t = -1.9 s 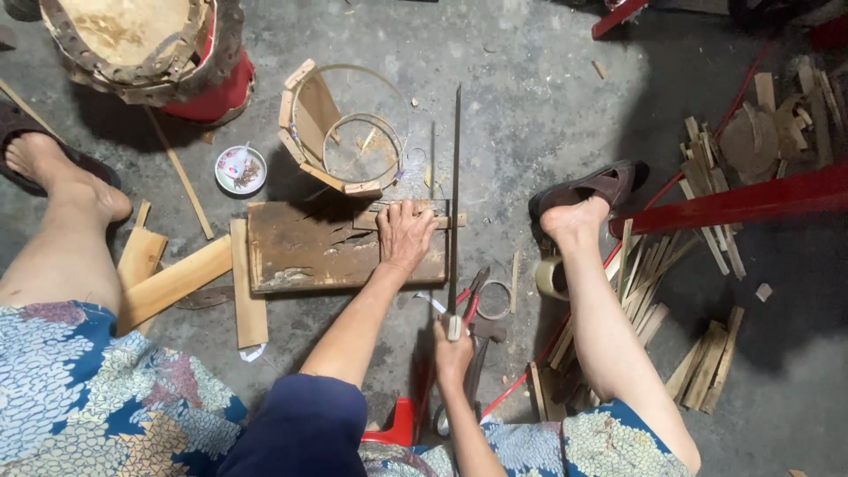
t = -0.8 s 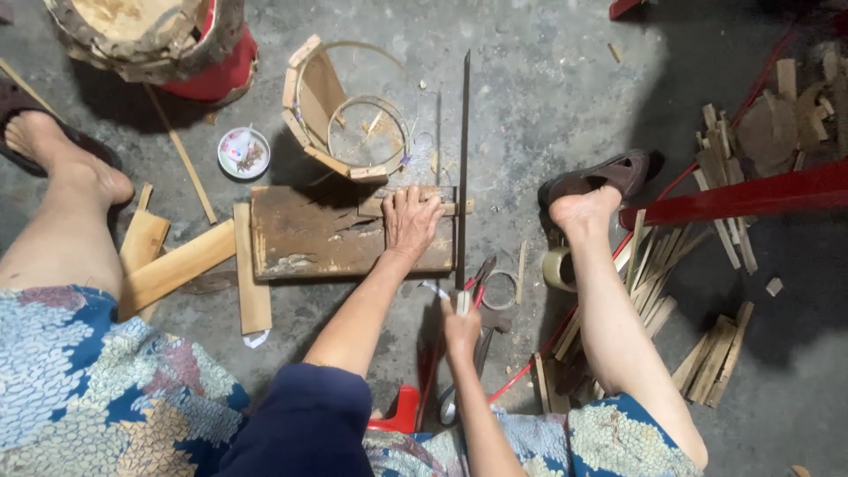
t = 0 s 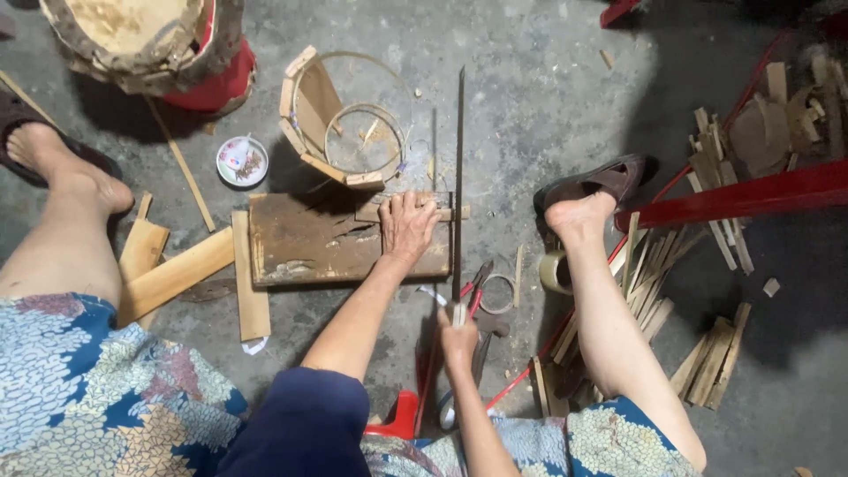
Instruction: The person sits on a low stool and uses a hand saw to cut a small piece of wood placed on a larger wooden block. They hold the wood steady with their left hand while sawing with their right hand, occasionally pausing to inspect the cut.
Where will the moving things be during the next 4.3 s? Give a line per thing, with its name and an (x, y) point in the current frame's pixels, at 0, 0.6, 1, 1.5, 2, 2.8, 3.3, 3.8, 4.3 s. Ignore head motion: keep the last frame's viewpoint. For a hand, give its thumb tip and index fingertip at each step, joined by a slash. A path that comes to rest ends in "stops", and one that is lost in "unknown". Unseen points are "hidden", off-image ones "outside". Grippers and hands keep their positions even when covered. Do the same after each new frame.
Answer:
hand saw with long thin blade: (458, 201) (449, 212) (451, 217) (454, 213) (452, 210) (454, 212) (449, 212) (449, 198) (449, 190)
left hand: (440, 215)/(426, 214) (431, 222)/(426, 205) (424, 229)/(430, 200) (426, 229)/(430, 200) (424, 224)/(425, 198) (431, 217)/(428, 204) stops

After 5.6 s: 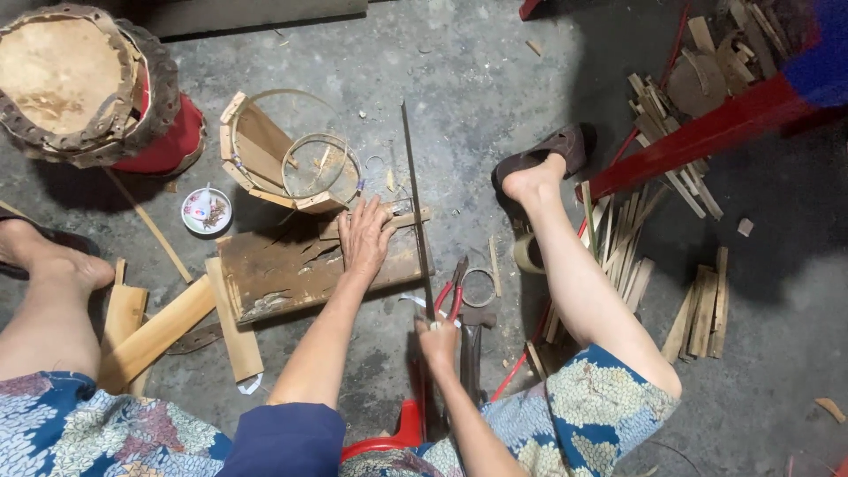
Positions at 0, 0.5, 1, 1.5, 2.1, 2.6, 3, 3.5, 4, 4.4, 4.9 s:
hand saw with long thin blade: (419, 220) (419, 208) (420, 190) (420, 218) stops
half-built drum shell of wooden staves and hoops: (282, 156) (282, 156) (282, 156) (282, 156) (282, 156) (282, 156) (282, 156) (302, 157) (307, 155) (298, 156) (292, 152)
left hand: (396, 230)/(389, 223) (398, 228)/(391, 220) (399, 228)/(393, 219) (399, 231)/(393, 220) (397, 228)/(392, 219) (398, 226)/(394, 216) (359, 230)/(352, 218) (301, 183)/(278, 146) (308, 177)/(287, 142) (302, 184)/(281, 150) (344, 214)/(296, 172)
right hand: (413, 322)/(422, 313) (542, 123)/(520, 134) (426, 288)/(436, 285) (455, 229)/(454, 247) (549, 124)/(526, 139) (544, 130)/(528, 150) (551, 127)/(522, 142) (548, 135)/(524, 146) (545, 131)/(519, 141) (541, 133)/(519, 139) (437, 240)/(435, 243)

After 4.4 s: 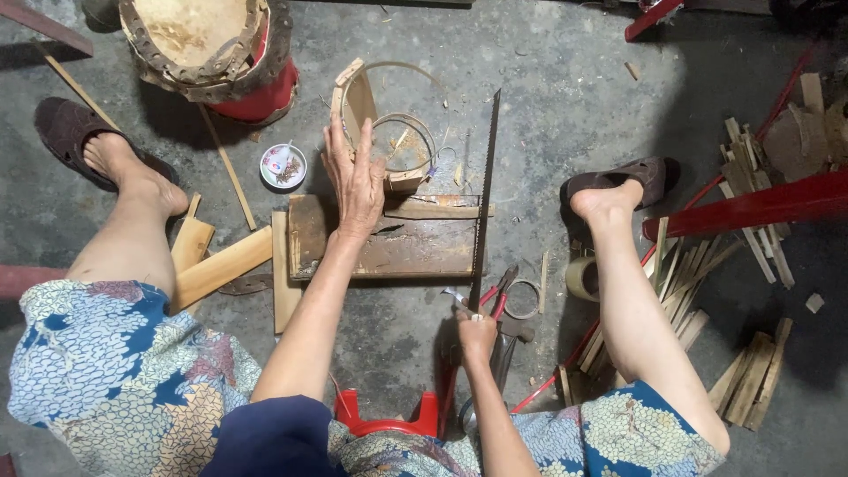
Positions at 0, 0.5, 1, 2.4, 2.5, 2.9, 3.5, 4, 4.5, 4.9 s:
left hand: (383, 159)/(370, 121) (415, 197)/(381, 146) (452, 225)/(462, 200) (444, 223)/(452, 204) stops
right hand: (634, 157)/(607, 158) (493, 242)/(488, 244) (451, 314)/(462, 306) (451, 320)/(456, 313) (454, 308)/(460, 301) (461, 306)/(464, 304) (458, 314)/(465, 311) (456, 322)/(463, 317) (457, 314)/(466, 309) (454, 311)/(463, 309)

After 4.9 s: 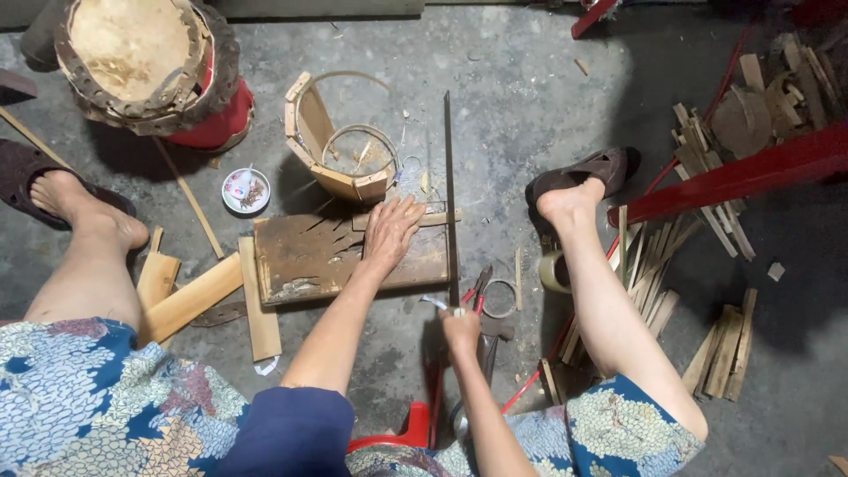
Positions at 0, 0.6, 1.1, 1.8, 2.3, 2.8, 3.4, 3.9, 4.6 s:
hand saw with long thin blade: (450, 209) (448, 227) (451, 232) (449, 231) (449, 237) (447, 219) (450, 238) (450, 227) (450, 239)
right hand: (436, 314)/(445, 310) (595, 148)/(575, 178) (597, 132)/(582, 170) (585, 136)/(580, 164) (587, 143)/(583, 165) (584, 146)/(580, 163) (585, 148)/(576, 171) (597, 140)/(579, 164) (590, 149)/(578, 165)

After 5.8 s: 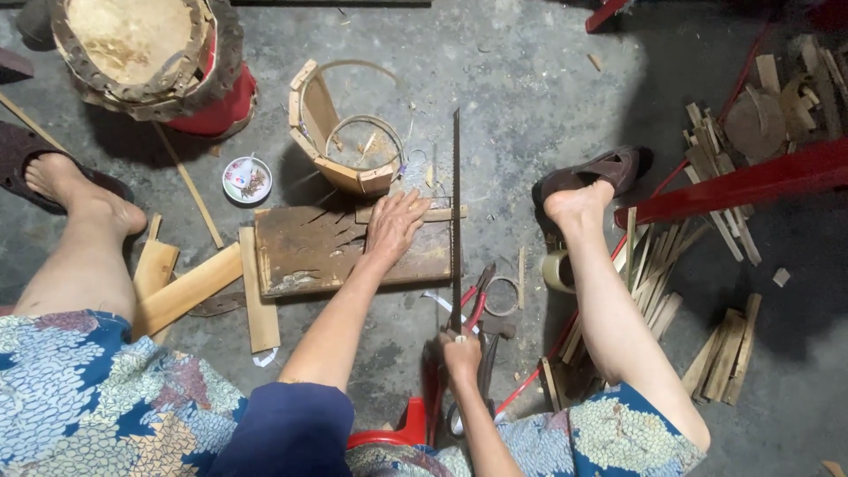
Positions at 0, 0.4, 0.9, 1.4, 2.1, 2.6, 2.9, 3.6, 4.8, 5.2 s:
hand saw with long thin blade: (456, 229) (457, 226) (454, 213) (455, 206) (454, 207) (455, 229) (454, 204) (457, 212) (452, 203) (450, 207)
right hand: (438, 318)/(449, 316) (440, 333)/(452, 327) (608, 141)/(574, 155) (617, 147)/(577, 157) (615, 159)/(582, 163) (618, 168)/(591, 176) (614, 156)/(581, 163) (615, 155)/(575, 165) (611, 159)/(571, 159) (608, 158)/(567, 161)

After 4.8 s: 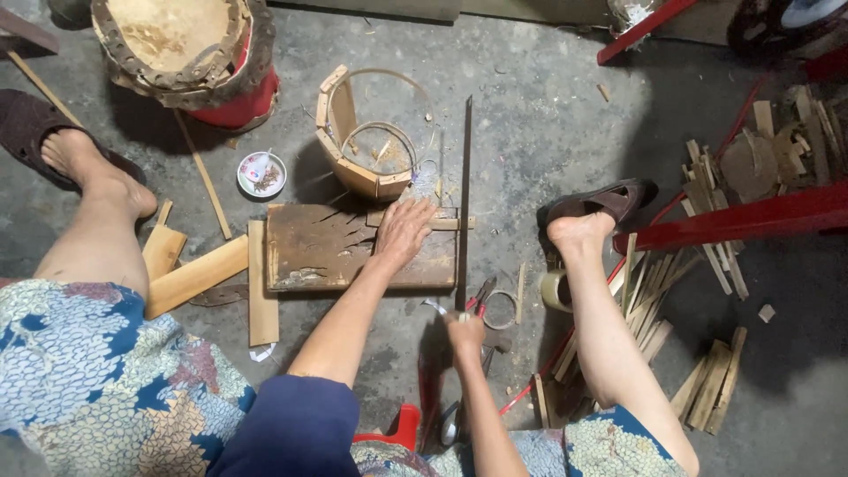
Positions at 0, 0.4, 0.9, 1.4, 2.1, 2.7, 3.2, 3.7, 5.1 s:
hand saw with long thin blade: (464, 213) (462, 217) (462, 223) (464, 226) (466, 216) (463, 238) (459, 235) (465, 233) (464, 219)

